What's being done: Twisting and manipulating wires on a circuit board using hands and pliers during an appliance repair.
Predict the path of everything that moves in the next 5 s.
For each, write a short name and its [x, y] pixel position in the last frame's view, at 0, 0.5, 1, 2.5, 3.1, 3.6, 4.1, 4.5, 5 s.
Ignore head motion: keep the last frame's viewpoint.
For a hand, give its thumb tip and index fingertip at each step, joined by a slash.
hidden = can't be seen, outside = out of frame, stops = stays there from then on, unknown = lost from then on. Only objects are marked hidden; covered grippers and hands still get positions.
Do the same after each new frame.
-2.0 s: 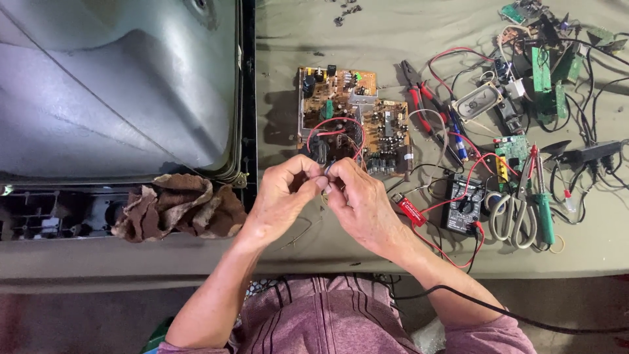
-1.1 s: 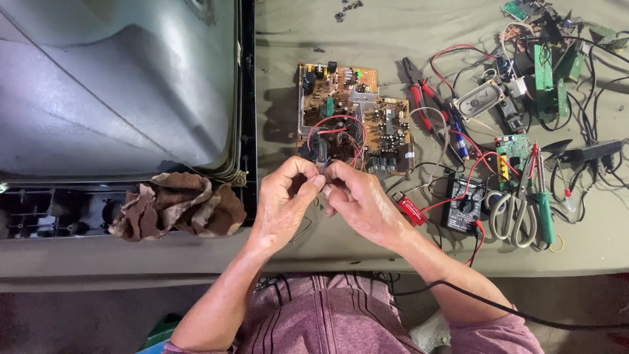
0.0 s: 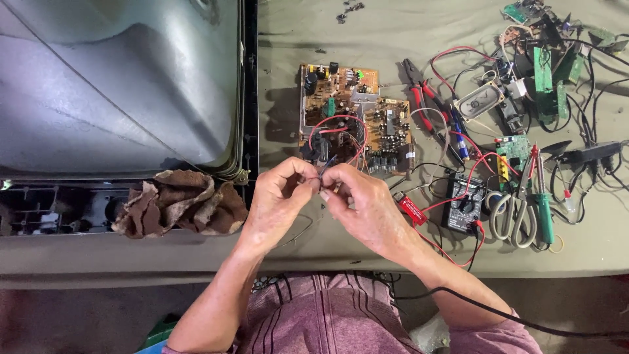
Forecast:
bundle of thin colored circuit board wires: [321, 177] [322, 176] [335, 186] [325, 174] [330, 174] [327, 173] [322, 175] stops
left hand: [316, 181]/[318, 182] [316, 183]/[318, 186] [329, 208]/[331, 205] [323, 187]/[328, 181] [322, 186]/[327, 183] [315, 180]/[322, 181] [313, 183]/[317, 186] [315, 186]/[323, 185] [310, 178]/[317, 179]
right hand: [329, 192]/[325, 185] [331, 187]/[331, 189] [347, 167]/[342, 167] [326, 180]/[325, 178] [326, 173]/[327, 172] [327, 175]/[326, 173] [324, 181]/[319, 174] [326, 181]/[321, 177] [333, 177]/[326, 176]

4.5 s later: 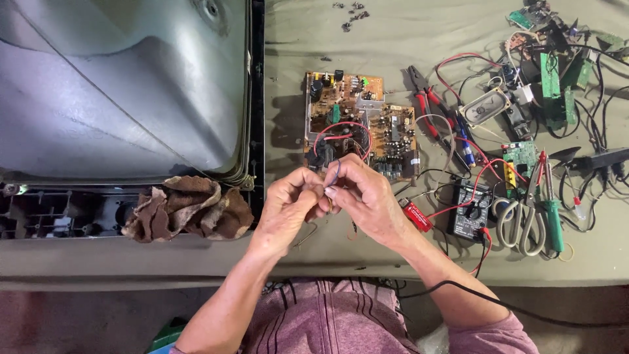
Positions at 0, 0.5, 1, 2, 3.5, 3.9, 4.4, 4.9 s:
left hand: [320, 193]/[327, 192] [315, 185]/[322, 186] [316, 187]/[321, 190] [308, 193]/[314, 195] [311, 186]/[315, 189] [311, 186]/[316, 186] [311, 197]/[317, 200] [326, 185]/[326, 181]
right hand: [331, 188]/[326, 184] [337, 184]/[330, 184] [330, 189]/[329, 187] [332, 186]/[327, 187] [332, 184]/[327, 182] [330, 182]/[328, 183] [353, 162]/[345, 162] [340, 181]/[332, 179]

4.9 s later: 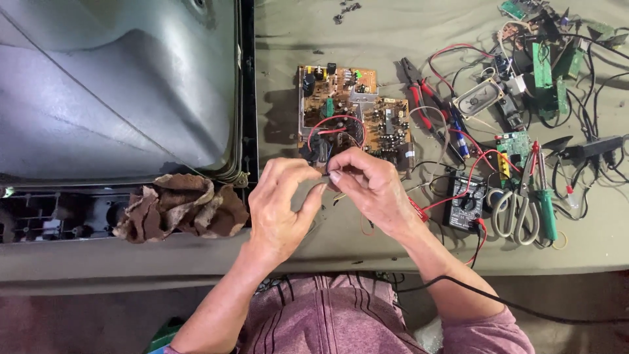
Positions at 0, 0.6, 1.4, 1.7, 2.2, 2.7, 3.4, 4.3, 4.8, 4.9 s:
bundle of thin colored circuit board wires: [328, 175] [326, 180] [324, 188] [325, 193] [326, 189] [317, 176] [319, 187] [317, 186] [311, 185] [300, 182]
left hand: [320, 179]/[319, 176] [320, 190]/[319, 193] [318, 199]/[315, 200] [317, 207]/[314, 209] [304, 183]/[311, 190] [306, 187]/[303, 188] [308, 200]/[313, 201] [308, 194]/[311, 200] [301, 189]/[311, 194] [290, 185]/[298, 190]
right hand: [334, 175]/[326, 173] [325, 186]/[322, 186] [323, 201]/[323, 199] [325, 211]/[326, 210] [325, 201]/[322, 200] [326, 187]/[314, 181] [321, 190]/[310, 186] [323, 183]/[323, 191] [327, 185]/[325, 188] [333, 183]/[329, 189]

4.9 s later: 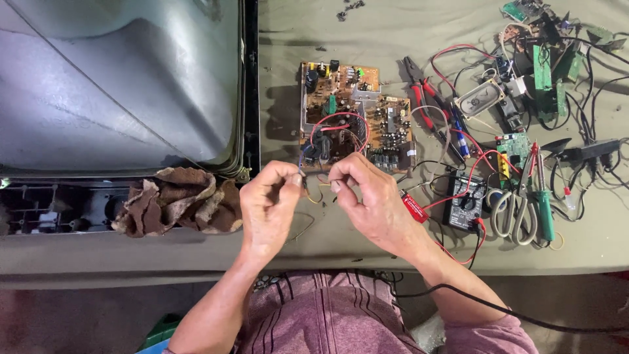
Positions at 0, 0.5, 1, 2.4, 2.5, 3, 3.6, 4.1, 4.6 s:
bundle of thin colored circuit board wires: [306, 177] [321, 181] [323, 180] [317, 179] [318, 179] [319, 182] [319, 181] [323, 188] [323, 193]
left hand: [295, 180]/[303, 185] [312, 190]/[317, 196] [314, 188]/[320, 194] [307, 189]/[315, 195] [308, 190]/[316, 195] [309, 187]/[315, 192] [313, 192]/[317, 195] [313, 190]/[315, 191] [313, 204]/[316, 189]
right hand: [339, 179]/[335, 184] [331, 187]/[322, 181] [332, 182]/[329, 186] [331, 181]/[318, 177] [326, 182]/[318, 182] [343, 175]/[339, 183] [326, 182]/[324, 184] [339, 182]/[331, 180] [331, 192]/[328, 194]

